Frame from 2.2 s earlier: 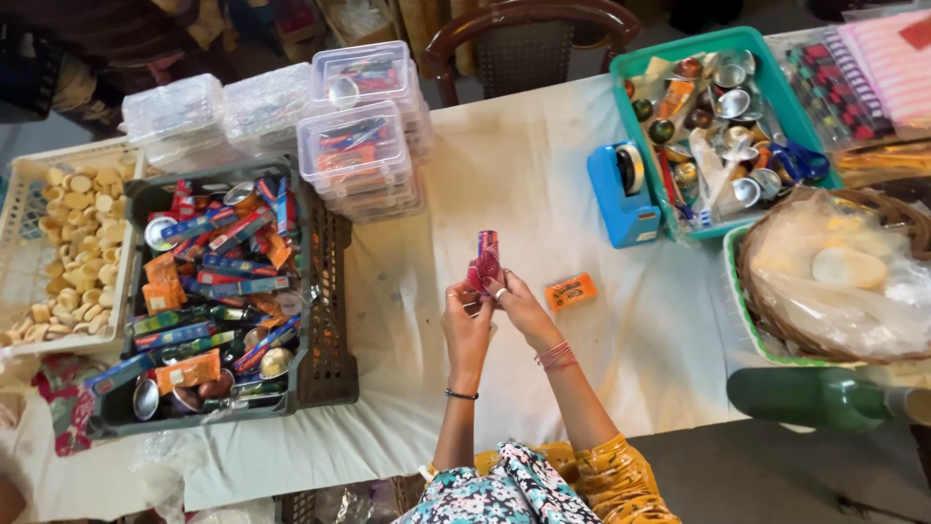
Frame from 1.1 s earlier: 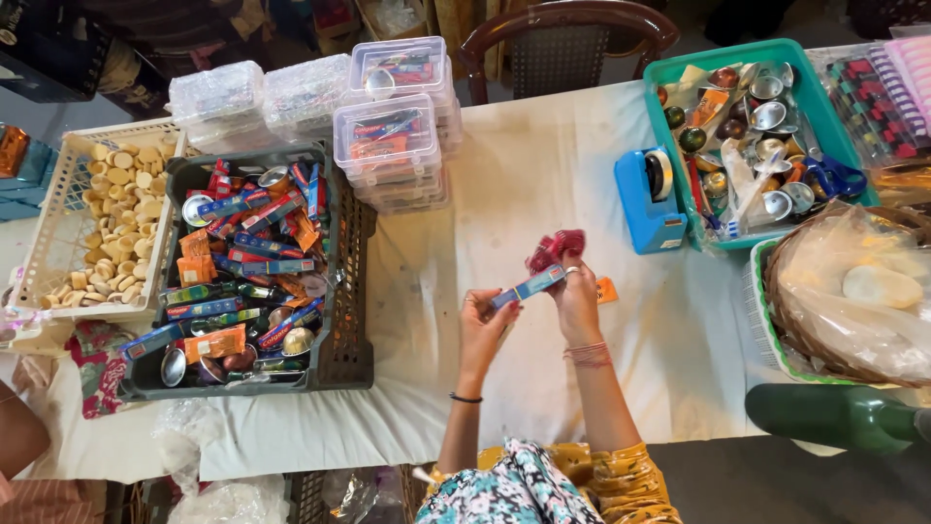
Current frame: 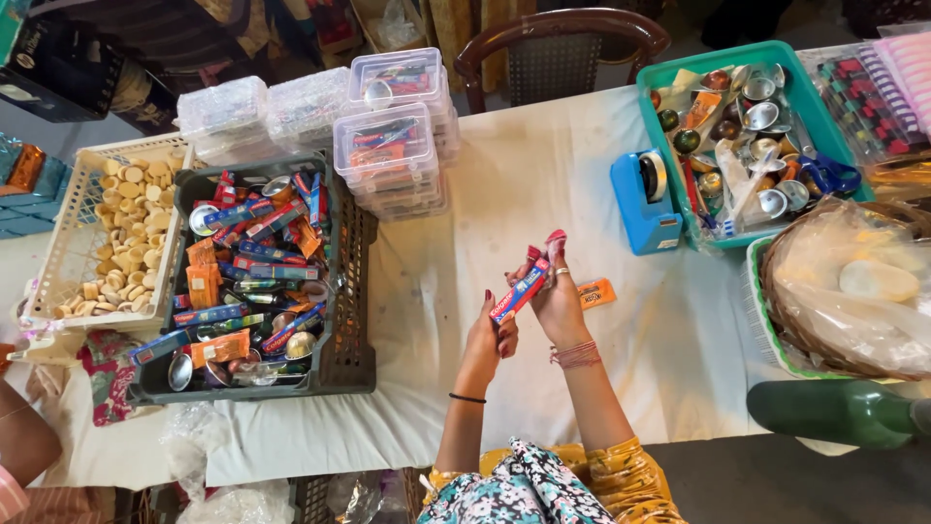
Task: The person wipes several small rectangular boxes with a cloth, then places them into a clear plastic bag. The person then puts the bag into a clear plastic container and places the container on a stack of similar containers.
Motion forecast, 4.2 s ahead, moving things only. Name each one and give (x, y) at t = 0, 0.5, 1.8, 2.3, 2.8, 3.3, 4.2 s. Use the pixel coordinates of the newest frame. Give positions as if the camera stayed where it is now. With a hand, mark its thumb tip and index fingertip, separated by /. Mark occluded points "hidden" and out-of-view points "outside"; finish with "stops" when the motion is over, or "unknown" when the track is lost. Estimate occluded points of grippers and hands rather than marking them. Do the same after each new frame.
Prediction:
red and blue toothpaste box: (521, 291) (494, 251) (490, 283) (537, 277) (548, 288) (558, 282) (558, 282)
red and pink cloth: (547, 253) (482, 289) (505, 273) (566, 265) (552, 266) (547, 270) (537, 277)
small dark green bottle: (497, 336) (497, 336) (497, 336) (495, 319) (494, 306) (531, 306) (525, 309)
left hand: (486, 291)/(498, 329) (486, 281)/(492, 284) (495, 294)/(488, 286) (505, 300)/(488, 295) (506, 324)/(496, 327) (533, 323)/(519, 302) (534, 312)/(519, 300)
right hand: (553, 248)/(529, 257) (493, 302)/(484, 264) (501, 281)/(492, 268) (568, 258)/(559, 255) (579, 261)/(564, 262) (555, 268)/(555, 253) (543, 277)/(551, 247)

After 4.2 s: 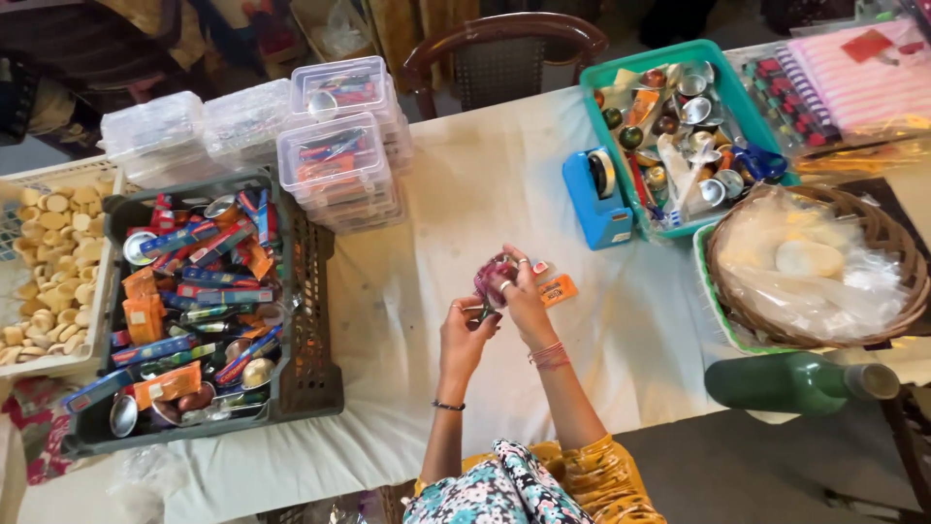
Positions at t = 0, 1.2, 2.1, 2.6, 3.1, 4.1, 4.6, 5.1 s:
red and pink cloth: (495, 277) (523, 259) (464, 316) (469, 278) (494, 265) (474, 273) (504, 269) (477, 282)
small dark green bottle: (484, 309) (454, 308) (432, 291) (463, 297) (487, 297) (479, 281) (504, 297) (470, 246)
left hand: (494, 311)/(478, 301) (433, 297)/(426, 281) (424, 285)/(410, 269) (461, 295)/(466, 284) (488, 314)/(485, 313) (489, 312)/(483, 308) (509, 320)/(508, 322) (465, 293)/(489, 320)
right hand: (500, 276)/(506, 246) (535, 249)/(523, 242) (480, 313)/(459, 300) (477, 278)/(461, 259) (504, 255)/(500, 244) (503, 264)/(488, 259) (521, 254)/(494, 249) (489, 269)/(483, 252)

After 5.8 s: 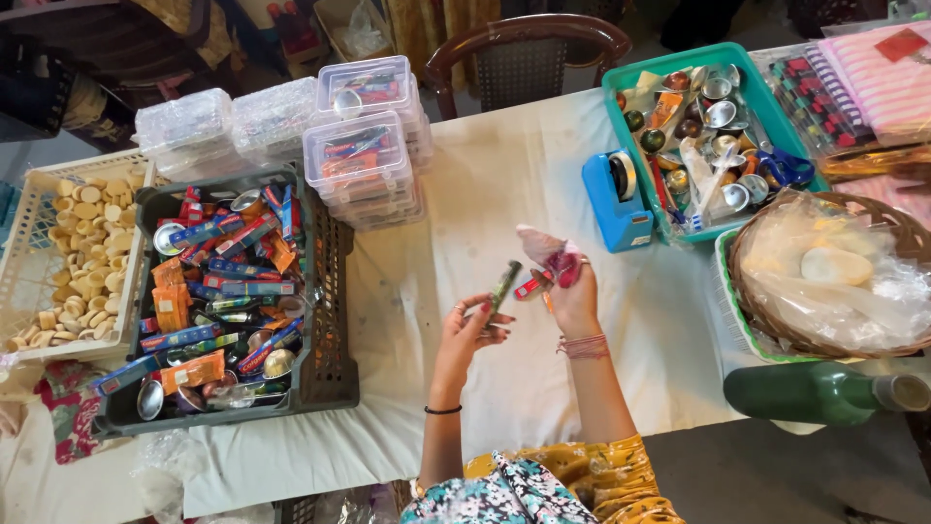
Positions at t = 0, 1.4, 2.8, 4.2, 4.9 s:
red and pink cloth: (553, 255) (537, 279) (533, 274) (487, 274) (513, 271)
small dark green bottle: (502, 290) (493, 278) (521, 292) (492, 308) (479, 286)
left hand: (487, 309)/(492, 301) (485, 300)/(484, 290) (519, 325)/(511, 307) (476, 294)/(498, 303) (467, 303)/(491, 307)
right hand: (579, 251)/(556, 242) (550, 249)/(550, 259) (539, 260)/(531, 253) (497, 282)/(493, 261) (538, 262)/(535, 265)

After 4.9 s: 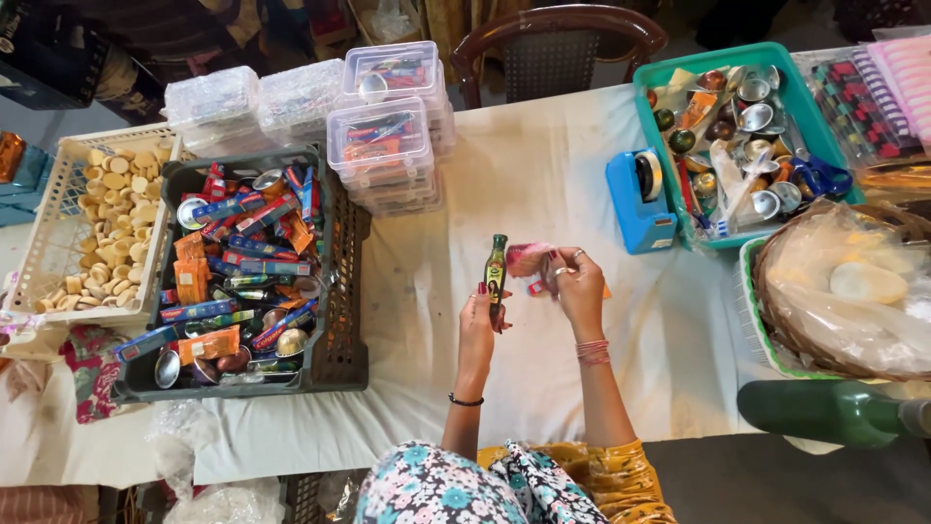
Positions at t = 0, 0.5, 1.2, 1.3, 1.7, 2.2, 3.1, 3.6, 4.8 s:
red and pink cloth: (529, 261) (534, 289) (518, 270) (520, 266) (512, 268) (493, 270) (515, 261) (507, 297) (493, 270)
small dark green bottle: (495, 274) (505, 272) (523, 267) (525, 266) (523, 265) (510, 256) (514, 295) (477, 278) (519, 237)
left hand: (481, 290)/(505, 295) (497, 290)/(511, 296) (534, 308)/(526, 302) (527, 304)/(521, 300) (518, 302)/(507, 286) (500, 295)/(502, 289) (503, 289)/(507, 287) (474, 280)/(438, 267) (508, 279)/(518, 308)
right hand: (555, 253)/(552, 256) (555, 259)/(540, 270) (538, 263)/(538, 244) (543, 261)/(544, 243) (530, 258)/(523, 249) (515, 259)/(504, 268) (547, 250)/(519, 264) (512, 271)/(510, 288) (517, 263)/(496, 278)

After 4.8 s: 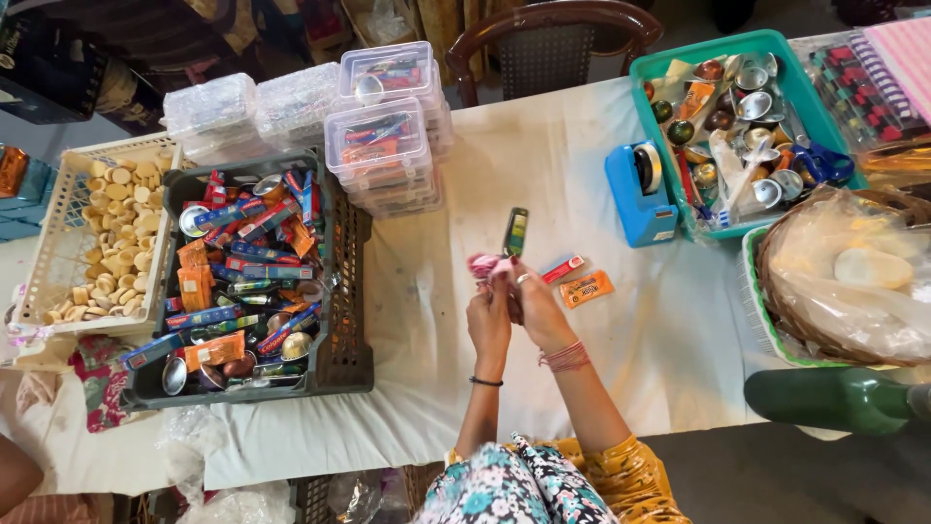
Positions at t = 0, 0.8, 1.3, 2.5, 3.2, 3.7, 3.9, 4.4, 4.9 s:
red and pink cloth: (490, 269) (533, 304) (530, 260) (561, 283) (532, 296) (605, 291) stops
small dark green bottle: (515, 236) (508, 284) (533, 299) (531, 314) (519, 315) stops
left hand: (506, 277)/(517, 306) (503, 299)/(491, 256) (532, 304)/(536, 297) (510, 313)/(528, 312) (481, 363)/(495, 352) (479, 377)/(492, 368) (474, 380)/(486, 370) (473, 375)/(484, 368) (461, 377)/(483, 380)
right hand: (515, 261)/(494, 277) (537, 274)/(539, 293) (544, 244)/(539, 232) (583, 287)/(583, 280) (549, 295)/(542, 284) (601, 337)/(626, 311) (594, 359)/(607, 333) (617, 353)/(621, 342) (768, 270)/(775, 256)

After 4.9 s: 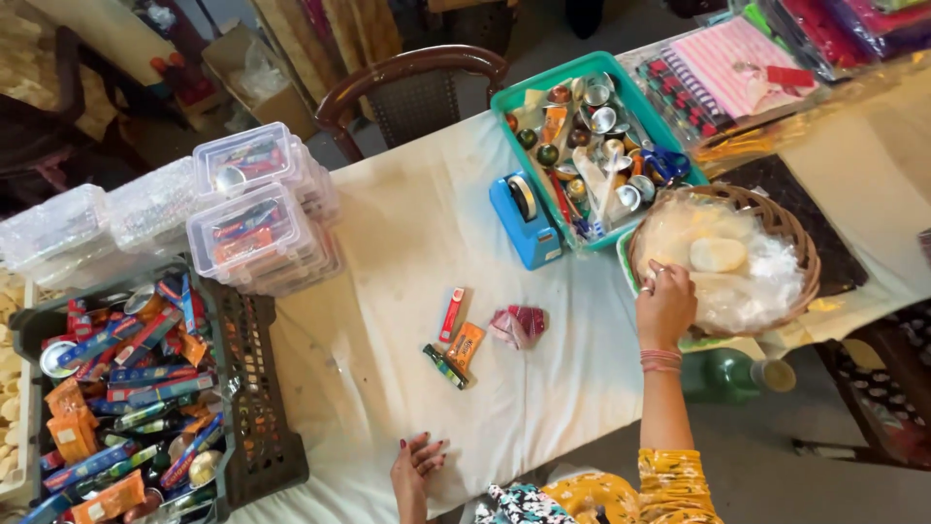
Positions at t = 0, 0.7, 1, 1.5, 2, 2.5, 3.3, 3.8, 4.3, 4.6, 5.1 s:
small dark green bottle: (445, 365) (445, 365) (445, 365) (445, 365) (445, 365) (445, 365) (476, 350) (447, 366) (444, 389) (431, 432) (445, 409)
small clear plastic bag: hidden (683, 285) (612, 305) (441, 418) (445, 420) (427, 416) (417, 403) (443, 415) (458, 433) (439, 433) (456, 425)
left hand: (401, 440)/(425, 435) (404, 440)/(426, 437) (416, 429)/(428, 420) (412, 395)/(440, 387) (424, 407)/(440, 398) (396, 409)/(413, 399) (404, 395)/(415, 383) (438, 400)/(447, 380) (454, 415)/(462, 395) (442, 411)/(442, 382) (451, 425)/(451, 400)
right hand: (648, 278)/(650, 264) (674, 293)/(676, 280) (614, 306)/(614, 287) (490, 446)/(485, 441) (452, 374)/(452, 362) (491, 331)/(491, 326) (476, 362)/(466, 331) (444, 382)/(448, 324) (440, 374)/(449, 352) (431, 396)/(431, 386) (453, 377)/(454, 372)

